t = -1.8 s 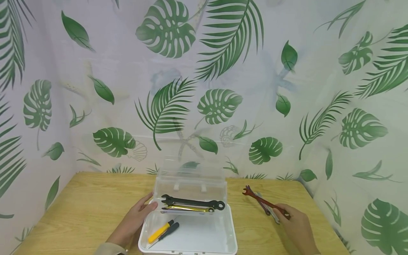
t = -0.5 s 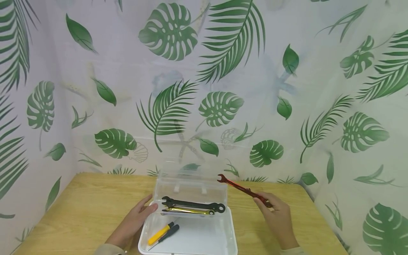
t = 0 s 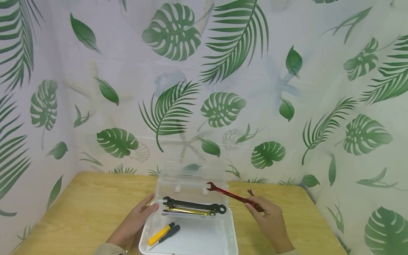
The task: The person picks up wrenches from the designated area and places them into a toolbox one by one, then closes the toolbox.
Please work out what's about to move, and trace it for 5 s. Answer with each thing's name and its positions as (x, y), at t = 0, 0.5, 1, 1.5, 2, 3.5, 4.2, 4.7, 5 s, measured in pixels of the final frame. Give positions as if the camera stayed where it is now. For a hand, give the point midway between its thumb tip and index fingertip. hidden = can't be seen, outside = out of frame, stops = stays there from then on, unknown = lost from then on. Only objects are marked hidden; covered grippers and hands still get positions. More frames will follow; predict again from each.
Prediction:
red wrench: (234, 196) (224, 203) (207, 206) (196, 205) stops
right hand: (248, 196) (239, 201) (224, 202) (215, 200) (220, 196) (264, 197) (262, 199) (267, 199) (273, 207)

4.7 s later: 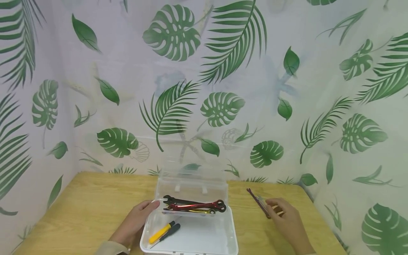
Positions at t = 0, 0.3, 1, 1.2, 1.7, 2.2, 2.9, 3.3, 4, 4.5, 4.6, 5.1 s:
right hand: (266, 197) (272, 206) (269, 211) (269, 210) (269, 210) (269, 201) (268, 202) (267, 203) (268, 204) (266, 204) stops

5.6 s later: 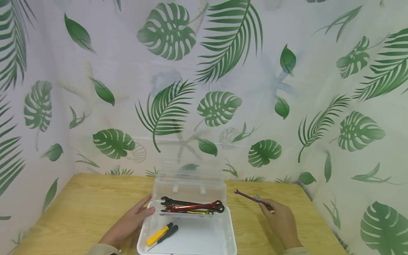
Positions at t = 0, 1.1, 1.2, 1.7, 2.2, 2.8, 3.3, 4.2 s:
purple wrench: (253, 199) (253, 191) (253, 190) (235, 199) (205, 210) (191, 208) (192, 210) (201, 211)
right hand: (261, 198) (263, 191) (263, 190) (247, 198) (220, 203) (211, 200) (216, 197) (253, 193)

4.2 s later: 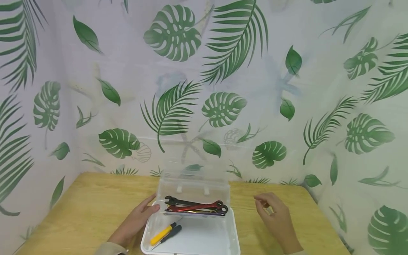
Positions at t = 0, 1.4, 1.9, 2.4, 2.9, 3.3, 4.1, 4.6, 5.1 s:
silver wrench: (270, 211) (270, 211) (270, 211) (270, 211) (271, 215) (272, 215) (267, 208) (261, 204) (256, 200)
right hand: (257, 194) (259, 195) (276, 203) (277, 219) (279, 220) (279, 219) (274, 205) (266, 203) (261, 202)

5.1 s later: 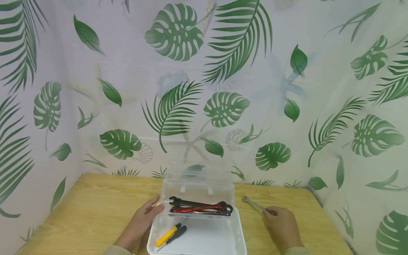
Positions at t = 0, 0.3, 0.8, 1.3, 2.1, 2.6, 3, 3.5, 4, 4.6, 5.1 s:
silver wrench: (258, 206) (256, 202) (253, 196) (254, 193) (246, 195) (239, 199) (230, 202) (217, 206) (212, 204) (206, 199) (205, 196)
right hand: (264, 204) (262, 200) (262, 195) (262, 192) (255, 193) (250, 197) (243, 199) (231, 200) (224, 198) (220, 193) (220, 191)

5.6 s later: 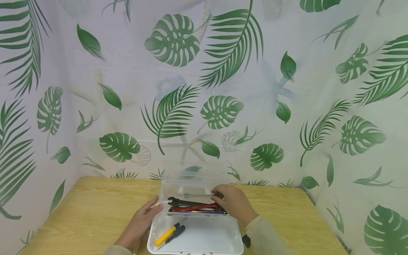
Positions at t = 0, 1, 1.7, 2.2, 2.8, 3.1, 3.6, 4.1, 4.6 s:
silver wrench: (201, 196) (210, 203) (210, 203) (210, 203) (210, 203) (210, 203) (210, 203) hidden hidden
clear plastic toolbox lid: (194, 181) (194, 181) (194, 181) (194, 181) (194, 181) (198, 176) (198, 175) (199, 195) (198, 206)
left hand: (170, 193) (168, 192) (172, 190) (173, 190) (176, 188) (177, 182) (169, 177) (169, 193) (171, 200)
right hand: (217, 191) (244, 193) (233, 195) (231, 194) (233, 194) (235, 189) (240, 189) (247, 199) (241, 207)

